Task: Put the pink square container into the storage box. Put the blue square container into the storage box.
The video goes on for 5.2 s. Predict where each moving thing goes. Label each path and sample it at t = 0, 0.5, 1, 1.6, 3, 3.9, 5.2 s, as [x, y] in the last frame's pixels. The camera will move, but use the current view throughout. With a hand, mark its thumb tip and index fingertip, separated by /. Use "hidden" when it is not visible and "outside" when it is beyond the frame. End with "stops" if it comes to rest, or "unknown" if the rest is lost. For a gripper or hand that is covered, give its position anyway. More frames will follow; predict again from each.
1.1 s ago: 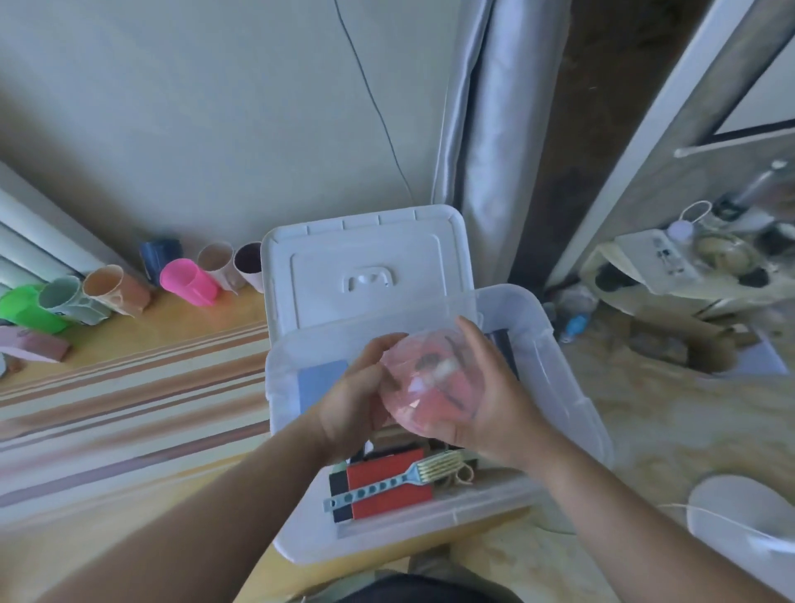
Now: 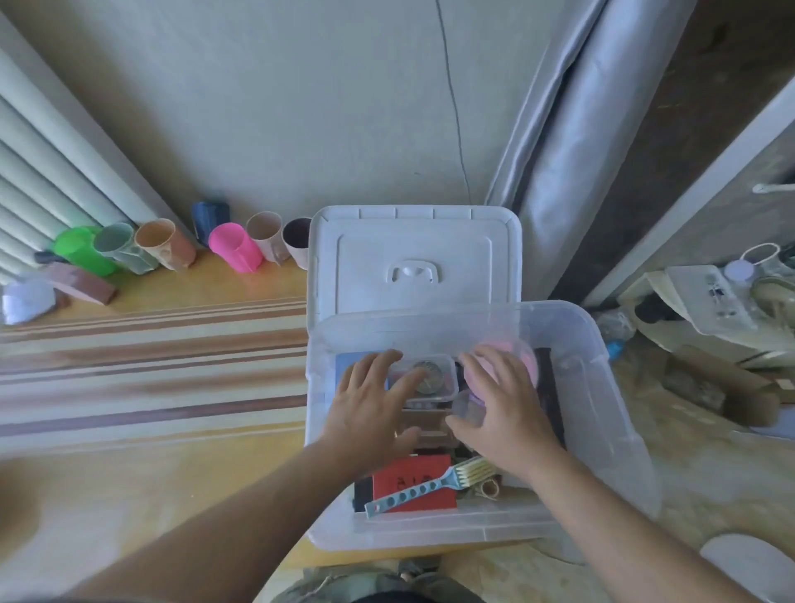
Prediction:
pink square container: [77, 283] [77, 283] [77, 283] [103, 375] [382, 431] [366, 372] [366, 372]
blue square container: hidden outside outside outside outside outside [71, 496]
left hand: [416, 432]/[420, 374] [117, 395]/[109, 345] [21, 330]/[7, 290] [64, 403]/[52, 340] [353, 471]/[363, 392] [37, 488]/[39, 459] [20, 542]/outside
right hand: [449, 417]/[461, 358] [190, 376]/[183, 332] [56, 310]/[52, 277] [85, 352]/[85, 352] [377, 468]/[377, 397] [131, 454]/[109, 402] [74, 538]/[88, 437]

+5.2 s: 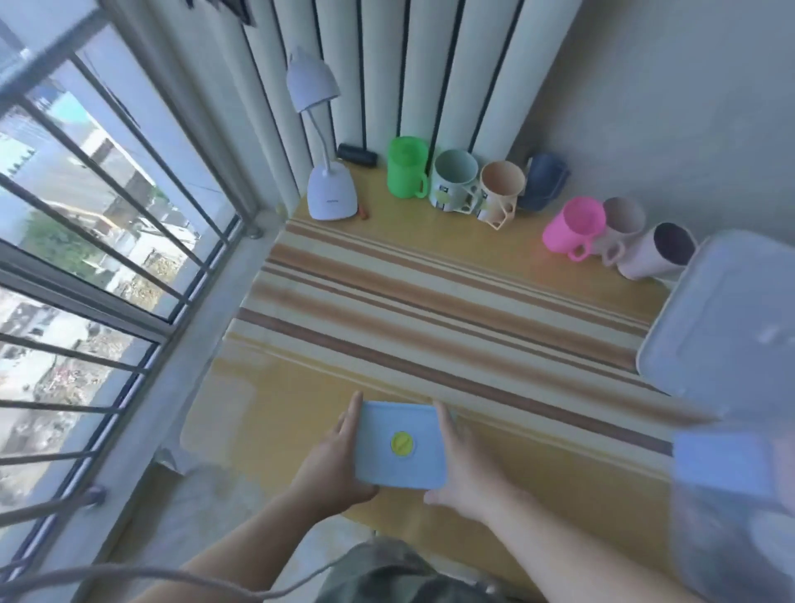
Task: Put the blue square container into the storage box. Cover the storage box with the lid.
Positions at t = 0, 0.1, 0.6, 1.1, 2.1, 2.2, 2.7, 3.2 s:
blue square container: [401, 444] [411, 439] outside outside outside outside outside hidden
white storage box lid: [735, 329] [735, 329] [735, 329] [735, 329] [735, 329] [735, 329] [751, 341] outside
left hand: [376, 481]/[358, 390] [389, 476]/[367, 382] outside outside outside [743, 329]/[730, 307] [719, 341]/[684, 295] outside
right hand: [421, 498]/[438, 395] [437, 490]/[449, 389] outside outside outside outside outside outside

